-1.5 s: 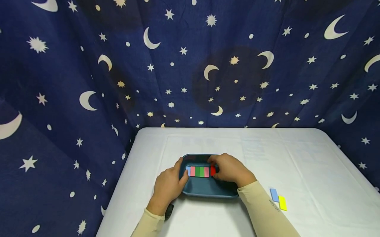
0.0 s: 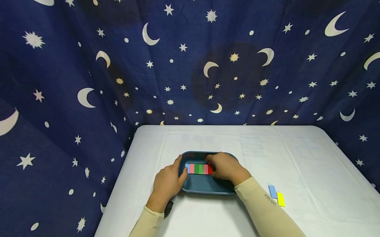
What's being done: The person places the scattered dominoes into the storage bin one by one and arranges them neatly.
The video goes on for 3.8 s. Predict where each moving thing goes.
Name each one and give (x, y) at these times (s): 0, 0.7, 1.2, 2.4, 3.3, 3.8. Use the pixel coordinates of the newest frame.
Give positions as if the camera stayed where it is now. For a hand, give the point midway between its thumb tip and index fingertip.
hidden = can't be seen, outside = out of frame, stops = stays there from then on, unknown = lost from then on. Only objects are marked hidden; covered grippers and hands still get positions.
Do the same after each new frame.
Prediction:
right hand: (215, 169) (215, 169) (215, 169) (236, 167) (271, 188) (280, 196)

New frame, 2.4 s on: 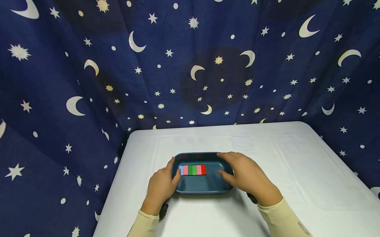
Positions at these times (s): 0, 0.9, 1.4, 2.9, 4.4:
right hand: (225, 164) (259, 182) (269, 190) stops

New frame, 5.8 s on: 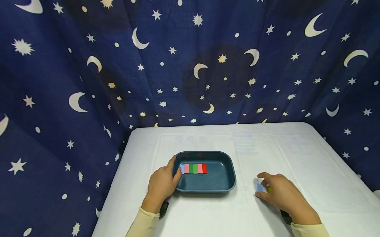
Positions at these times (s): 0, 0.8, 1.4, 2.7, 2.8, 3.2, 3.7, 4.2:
light blue domino: (260, 188) (245, 167) (226, 158) (204, 160) (205, 162) (207, 165) stops
right hand: (263, 187) (249, 166) (230, 156) (208, 160) (209, 162) (211, 165) (213, 167) (214, 167)

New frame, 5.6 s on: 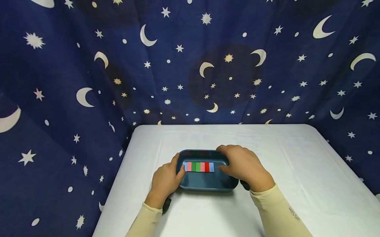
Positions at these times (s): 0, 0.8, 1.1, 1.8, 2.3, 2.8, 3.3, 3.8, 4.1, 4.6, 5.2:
right hand: (224, 161) (254, 175) (263, 183) (275, 194) (276, 194) (277, 195) (279, 196) stops

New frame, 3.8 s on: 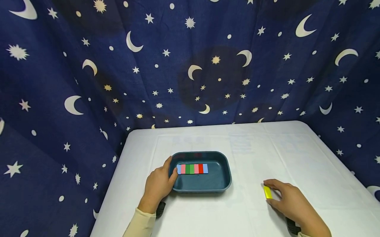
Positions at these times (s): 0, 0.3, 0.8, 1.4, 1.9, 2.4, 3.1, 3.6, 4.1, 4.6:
yellow domino: (268, 192) (268, 192) (268, 192) (268, 191) (266, 190) (263, 187) (243, 167) (226, 157) (210, 148) (205, 155)
right hand: (272, 193) (272, 193) (273, 193) (272, 192) (271, 190) (266, 186) (247, 166) (230, 157) (215, 148) (209, 155)

